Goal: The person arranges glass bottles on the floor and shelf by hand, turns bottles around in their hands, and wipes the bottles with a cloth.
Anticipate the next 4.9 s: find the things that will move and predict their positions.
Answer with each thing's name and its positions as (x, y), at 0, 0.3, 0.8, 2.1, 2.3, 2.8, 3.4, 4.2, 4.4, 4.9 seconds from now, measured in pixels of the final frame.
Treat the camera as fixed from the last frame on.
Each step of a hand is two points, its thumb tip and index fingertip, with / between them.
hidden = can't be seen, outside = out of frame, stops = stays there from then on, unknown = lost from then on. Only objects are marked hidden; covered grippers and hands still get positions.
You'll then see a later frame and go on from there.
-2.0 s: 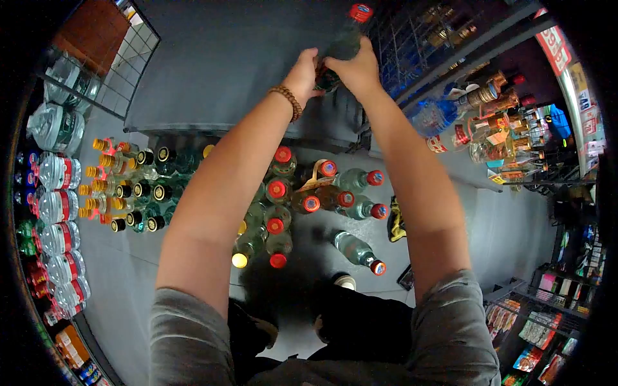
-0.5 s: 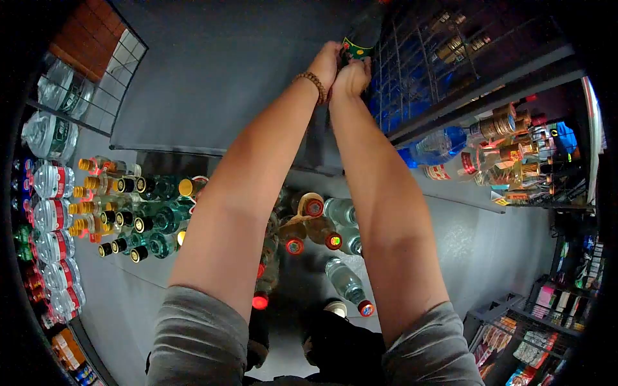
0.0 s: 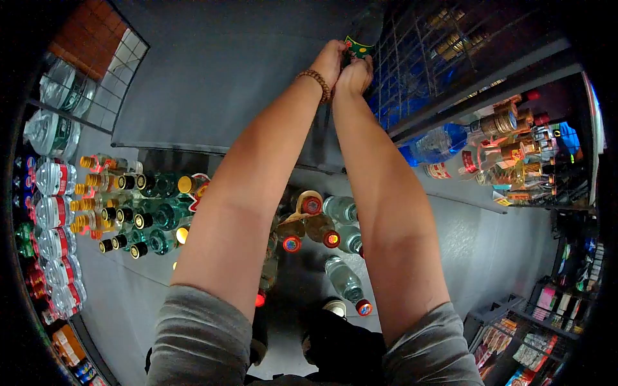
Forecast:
clear glass bottle with green label and red cap: (364, 34) (364, 36) (349, 59) (349, 59) (349, 59) (349, 59) (349, 59) hidden hidden hidden
clear glass bottle with green label and red cap: (351, 239) (351, 239) (351, 239) (367, 253) (399, 292) (389, 291) (287, 90) (344, 67) (348, 70) (356, 67)
left hand: (338, 39)/(351, 41) (341, 42)/(349, 48) (314, 77)/(325, 77) (288, 257)/(299, 245) (303, 278)/(317, 254) (341, 304)/(331, 221) (282, 160)/(261, 99) (338, 106)/(319, 66) (341, 105)/(324, 65) (339, 104)/(327, 70)
right hand: (355, 61)/(366, 55) (353, 62)/(364, 52) (346, 66)/(337, 57) (380, 258)/(396, 252) (427, 295)/(443, 290) (447, 376)/(481, 370) (279, 153)/(307, 102) (330, 85)/(342, 77) (335, 86)/(347, 80) (343, 87)/(352, 82)

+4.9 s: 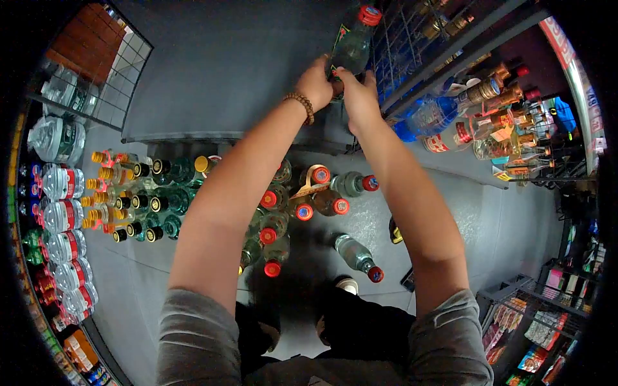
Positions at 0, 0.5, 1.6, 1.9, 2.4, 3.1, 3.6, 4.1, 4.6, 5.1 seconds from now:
clear glass bottle with green label and red cap: (351, 52) (355, 42) (357, 38) (346, 56) stops
clear glass bottle with green label and red cap: (354, 255) (354, 255) (354, 255) (354, 255) (354, 255) (399, 265) (387, 157) (352, 86) (346, 93) (357, 83)
left hand: (339, 86)/(326, 57) (335, 69)/(335, 60) (338, 62)/(337, 51) (326, 100)/(336, 96) (317, 205)/(326, 196) (346, 269)/(362, 232) (353, 211)/(336, 138) (344, 122)/(329, 83) (341, 122)/(322, 82) (346, 95)/(341, 82)
right hand: (341, 70)/(349, 66) (351, 70)/(347, 61) (349, 60)/(348, 53) (415, 129)/(405, 106) (374, 281)/(374, 254) (428, 261)/(440, 264) (434, 147)/(448, 131) (352, 61)/(382, 63) (341, 63)/(368, 66) (347, 113)/(372, 92)

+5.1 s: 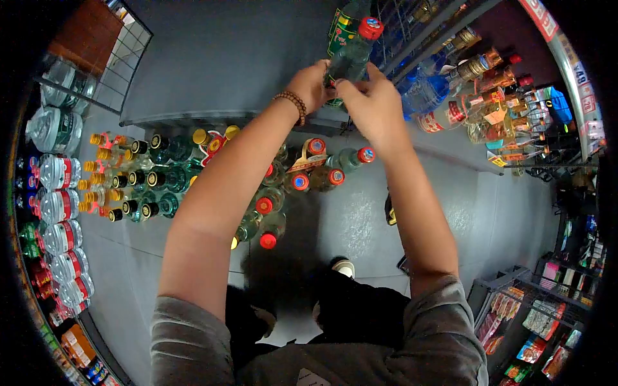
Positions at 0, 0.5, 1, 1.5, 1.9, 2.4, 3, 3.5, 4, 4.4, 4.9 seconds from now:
clear glass bottle with green label and red cap: (351, 60) (353, 44) (353, 37) (352, 39) (342, 37) stops
clear glass bottle with green label and red cap: (349, 158) (349, 158) (349, 158) (349, 158) (349, 158) (353, 162) (437, 152) (338, 62) (336, 71) (345, 69) (348, 64)
left hand: (340, 73)/(336, 63) (335, 56)/(333, 54) (335, 52)/(330, 45) (338, 63)/(323, 48) (312, 115)/(316, 108) (308, 150)/(311, 145) (383, 191)/(376, 124) (346, 106)/(320, 68) (339, 101)/(325, 70) (343, 92)/(338, 68) (344, 86)/(334, 57)
right hand: (342, 83)/(366, 67) (324, 74)/(362, 61) (329, 67)/(368, 48) (348, 95)/(357, 74) (369, 167)/(376, 139) (359, 162)/(368, 151) (491, 104)/(507, 92) outside/(405, 3) (351, 49)/(359, 32) (358, 44)/(365, 25) (368, 41)/(380, 26)

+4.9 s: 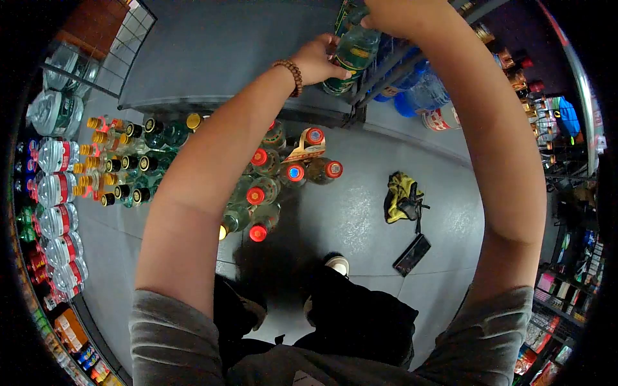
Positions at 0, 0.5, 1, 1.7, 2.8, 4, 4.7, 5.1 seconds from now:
clear glass bottle with green label and red cap: (353, 52) (354, 53) (354, 53) (356, 53) (345, 63) stops
clear glass liquor bottle with orange label: (322, 171) (322, 171) (322, 171) (322, 171) (322, 171) (322, 171) (320, 171) (350, 180)
left hand: (348, 75)/(339, 46) (350, 77)/(341, 46) (346, 78)/(337, 46) (336, 79)/(333, 51) (216, 239)/(226, 228) (192, 190)/(196, 182) (195, 193)/(201, 185) (198, 198)/(203, 188)
right hand: (375, 28)/(389, 14) (377, 27)/(386, 9) (391, 17)/(393, 11) (391, 5)/(389, 0) (247, 232)/(254, 224) (371, 155)/(373, 148) (318, 175)/(326, 157) (372, 156)/(364, 154)

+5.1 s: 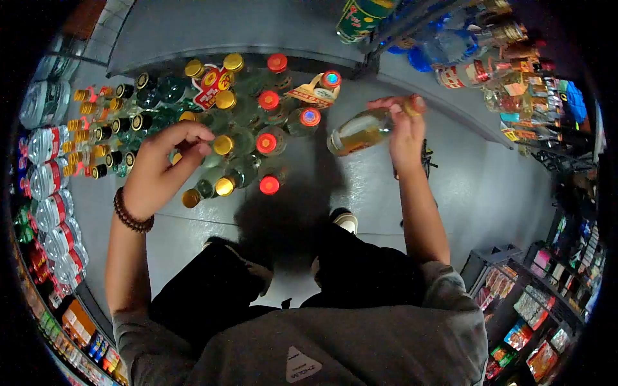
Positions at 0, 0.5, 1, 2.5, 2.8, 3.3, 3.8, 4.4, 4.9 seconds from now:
clear glass liquor bottle with orange label: (367, 129) (375, 148) (128, 172) (198, 127) (193, 127) (175, 73) (173, 128) (180, 110) (264, 133)
left hand: (200, 149)/(206, 137) (311, 227)/(322, 116) (77, 189)/(243, 145) (142, 101)/(248, 85) (135, 107)/(253, 90) (199, 182)/(179, 70) (217, 166)/(186, 69) (217, 158)/(180, 85) (253, 221)/(201, 121)

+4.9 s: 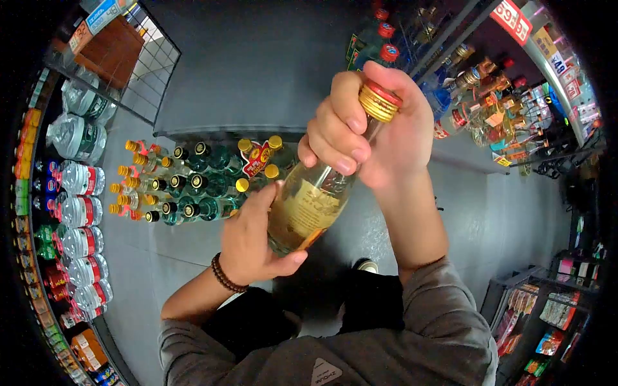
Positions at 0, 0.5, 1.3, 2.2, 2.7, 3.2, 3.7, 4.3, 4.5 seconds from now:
clear glass liquor bottle with orange label: (322, 188) (321, 200) (306, 200) (265, 208) (259, 206) (265, 203) (267, 173) (280, 156) (293, 160)
left hand: (305, 246)/(272, 183) (314, 260)/(295, 197) (306, 252)/(303, 196) (208, 186)/(293, 183) (225, 190)/(285, 199) (224, 172)/(294, 174) (268, 201)/(268, 155) (286, 224)/(249, 156) (290, 234)/(253, 164)
right hand: (381, 63)/(370, 123) (347, 73)/(349, 133) (346, 56)/(279, 92) (250, 119)/(253, 97) (245, 121)/(255, 108) (250, 114)/(258, 103) (247, 125)/(258, 94) (287, 130)/(257, 84) (326, 116)/(257, 76)

